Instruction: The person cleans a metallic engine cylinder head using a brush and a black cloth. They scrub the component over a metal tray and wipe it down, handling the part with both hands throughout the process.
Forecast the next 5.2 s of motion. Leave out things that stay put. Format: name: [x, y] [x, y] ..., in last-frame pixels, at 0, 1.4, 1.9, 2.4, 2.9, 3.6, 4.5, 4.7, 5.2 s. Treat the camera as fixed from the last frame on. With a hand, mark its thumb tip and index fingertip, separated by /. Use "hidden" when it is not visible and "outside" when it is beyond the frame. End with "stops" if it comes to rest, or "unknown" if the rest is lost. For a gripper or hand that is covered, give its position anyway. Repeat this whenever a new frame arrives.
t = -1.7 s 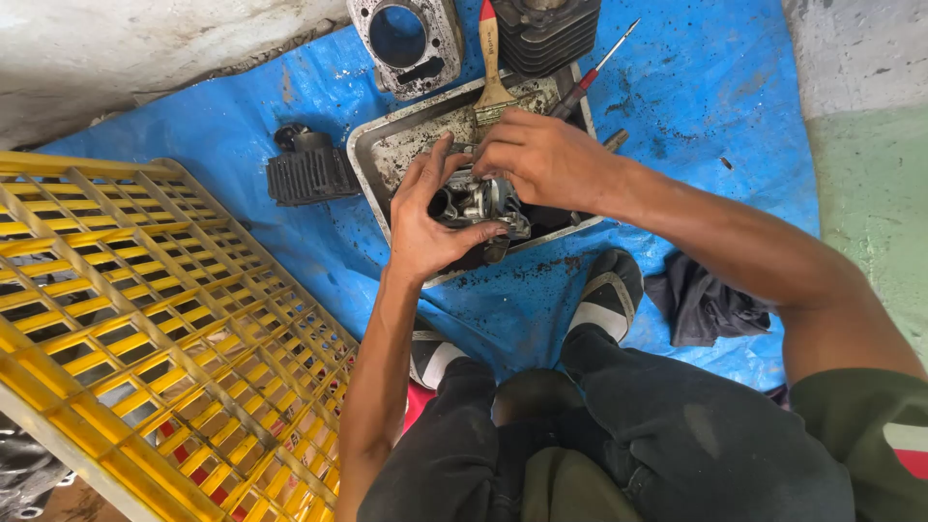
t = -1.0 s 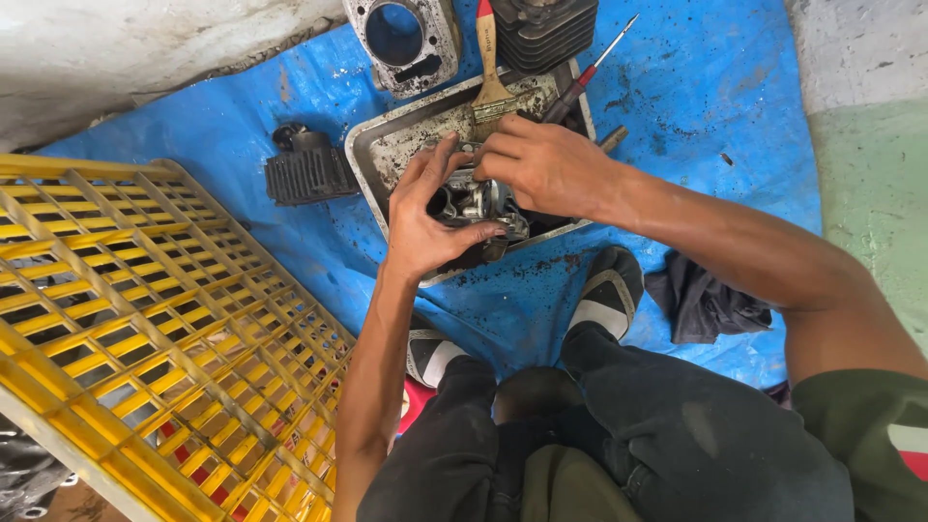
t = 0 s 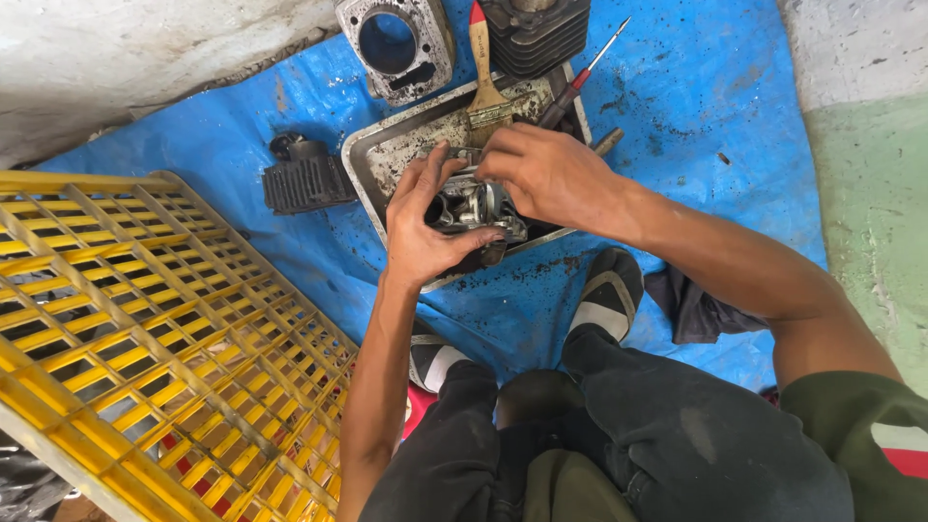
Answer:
left hand: [501, 238]/[442, 140] [497, 236]/[426, 140] [497, 233]/[426, 141] [496, 233]/[425, 142] [499, 234]/[428, 143] [498, 232]/[429, 145] [493, 232]/[423, 145] [494, 233]/[423, 146] [496, 236]/[415, 140]
right hand: [504, 185]/[484, 176] [488, 179]/[480, 164] [482, 171]/[482, 163] [481, 172]/[479, 166] [485, 181]/[483, 173] [490, 178]/[481, 168] [506, 180]/[492, 169] [487, 179]/[468, 164] [489, 195]/[463, 177]

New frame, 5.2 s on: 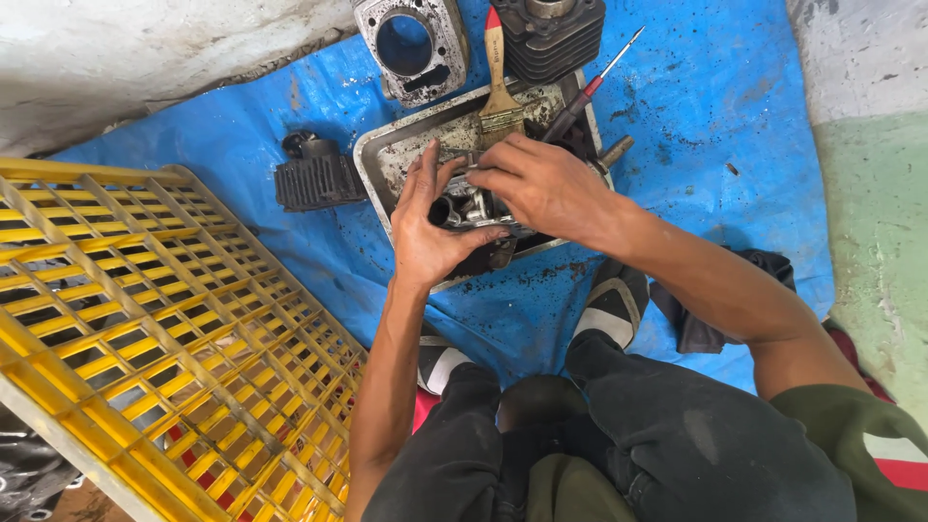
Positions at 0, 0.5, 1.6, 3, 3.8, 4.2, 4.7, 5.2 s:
metal engine cylinder head: [474, 204] [480, 205] [481, 204] [494, 209] [498, 204] stops
left hand: [505, 237]/[429, 138] [512, 240]/[397, 141] [498, 244]/[420, 137] [511, 243]/[459, 126] [515, 237]/[445, 122] [518, 237]/[454, 121] [518, 236]/[444, 124] [519, 235]/[445, 124]
right hand: [500, 196]/[476, 177] [527, 195]/[483, 175] [542, 184]/[519, 169] [516, 189]/[484, 184] [517, 178]/[504, 170] [499, 188]/[493, 177] [503, 181]/[501, 175] [518, 165]/[498, 156]

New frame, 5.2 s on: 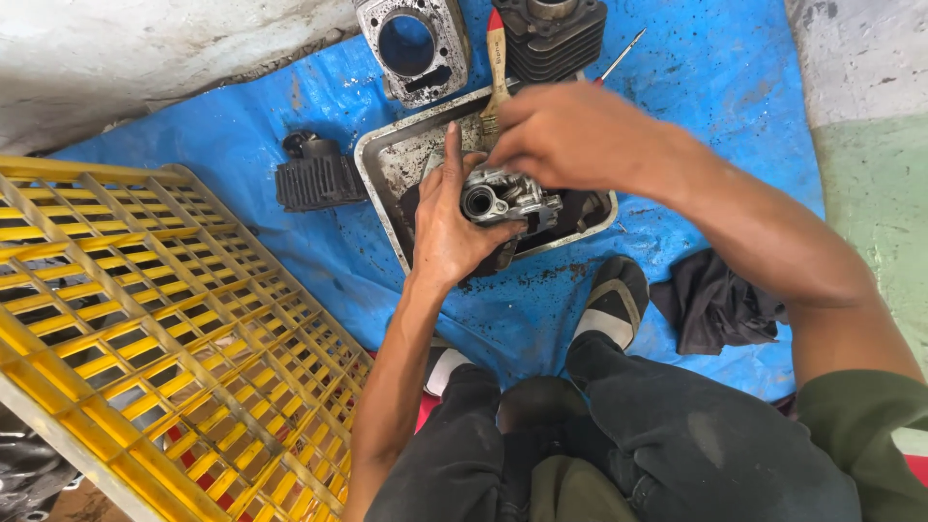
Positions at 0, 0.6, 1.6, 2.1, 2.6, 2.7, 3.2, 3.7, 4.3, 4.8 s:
small piece of sandpaper: hidden [506, 169] [522, 149] hidden hidden hidden [540, 149] [539, 152] [538, 156] hidden
left hand: [519, 233]/[444, 122] [524, 233]/[441, 128] [507, 218]/[446, 152] [508, 227]/[455, 146] [507, 228]/[454, 144] [508, 227]/[457, 145] [511, 230]/[456, 147] [510, 225]/[450, 147] [509, 224]/[449, 148] [506, 227]/[452, 156]
right hand: [518, 162]/[498, 153] [522, 175]/[499, 159] [551, 149]/[527, 137] [526, 170]/[500, 169] [529, 170]/[507, 164] [539, 162]/[507, 161] [576, 143]/[548, 143] [568, 176]/[535, 166] [570, 157]/[548, 146] [580, 157]/[560, 150]

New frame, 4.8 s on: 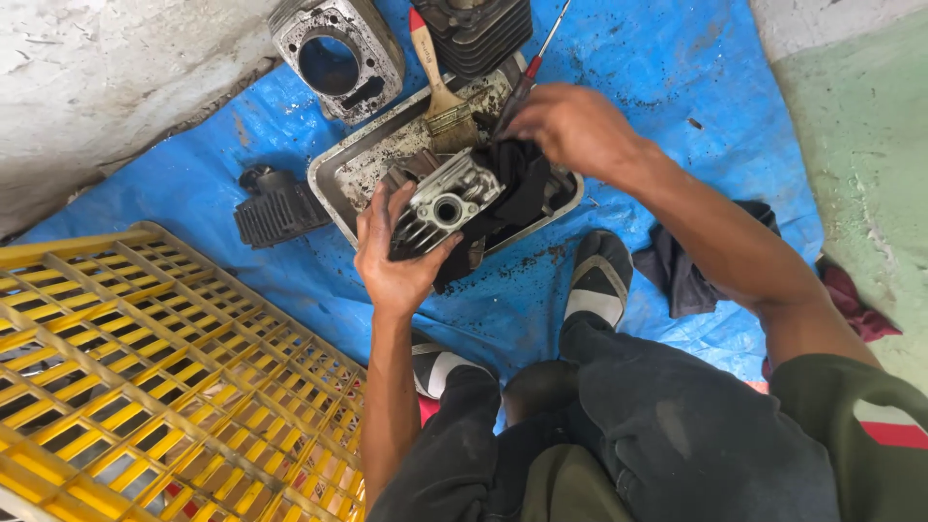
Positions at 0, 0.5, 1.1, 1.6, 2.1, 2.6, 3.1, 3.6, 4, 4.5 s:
metal engine cylinder head: [445, 203] [435, 220] [426, 224] [424, 226] [399, 215] [380, 223] [379, 227] [381, 229] [383, 234] [379, 226]
wooden paintbrush with red tip: [441, 94] [438, 87] [490, 112] [494, 151] [516, 87] [438, 121] [432, 204] [413, 158] [422, 212] [409, 198]
left hand: [457, 237]/[384, 179] [446, 257]/[364, 211] [441, 259]/[350, 213] [435, 259]/[347, 214] [401, 261]/[315, 213] [370, 270]/[287, 206] [363, 272]/[289, 202] [359, 276]/[300, 197] [364, 278]/[309, 198] [362, 262]/[297, 189]
right hand: [520, 151]/[498, 148] [452, 113]/[464, 93] [475, 149]/[469, 121] [487, 174]/[475, 146] [492, 133]/[499, 91] [448, 165]/[437, 130] [451, 216]/[423, 196] [432, 195]/[421, 160] [441, 205]/[422, 184] [433, 223]/[408, 197]

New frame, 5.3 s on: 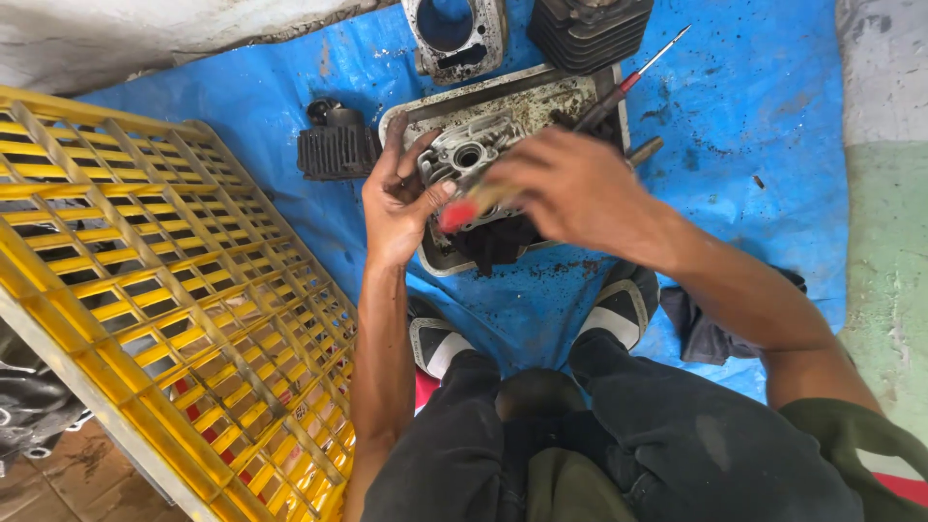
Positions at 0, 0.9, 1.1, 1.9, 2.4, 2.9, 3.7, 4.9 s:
metal engine cylinder head: [470, 167] [481, 172] [490, 176] [501, 193] [507, 207] [508, 200] [524, 182] [495, 188]
wooden paintbrush with red tip: [486, 197] [547, 164] [607, 94] [520, 113] [513, 104] [531, 85] [641, 86] [587, 107]
left hand: [453, 185]/[403, 115] [459, 187]/[415, 117] [455, 189]/[408, 119] [479, 221]/[438, 122] [493, 223]/[419, 107] [493, 217]/[416, 109] [517, 227]/[501, 112] [498, 228]/[466, 161]
right hand: [519, 200]/[495, 173] [536, 172]/[543, 136] [578, 140]/[578, 106] [536, 152]/[543, 114] [509, 154]/[516, 111] [516, 130]/[530, 80] [605, 140]/[629, 105] [579, 158]/[579, 118]

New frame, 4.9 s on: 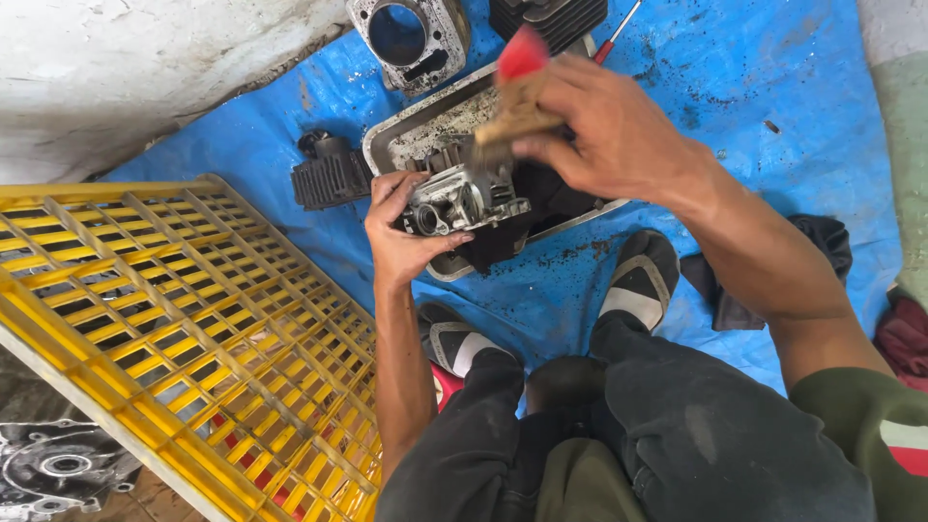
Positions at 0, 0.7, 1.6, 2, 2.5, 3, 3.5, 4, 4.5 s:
wooden paintbrush with red tip: [513, 113] [533, 64] [521, 124] [536, 92] [531, 56] [504, 65] [515, 66] stops
black cloth: [545, 199] [545, 199] [545, 199] [545, 199] [545, 199] [545, 199] [545, 199] [545, 199] [506, 185]
small piece of sandpaper: hidden hidden hidden hidden [578, 150] [578, 150] [571, 150] [601, 96] hidden
left hand: [472, 238]/[429, 180] [477, 243]/[431, 185] [465, 251]/[419, 198] [466, 250]/[418, 198] [472, 247]/[425, 195] [478, 245]/[431, 193] stops
right hand: [516, 164]/[507, 126] [523, 118]/[532, 84] [515, 146]/[510, 110] [523, 130]/[519, 99] [528, 82]/[529, 48] [519, 78]/[523, 48] [597, 154]/[587, 136] [575, 103]/[582, 85] [601, 198]/[598, 176]

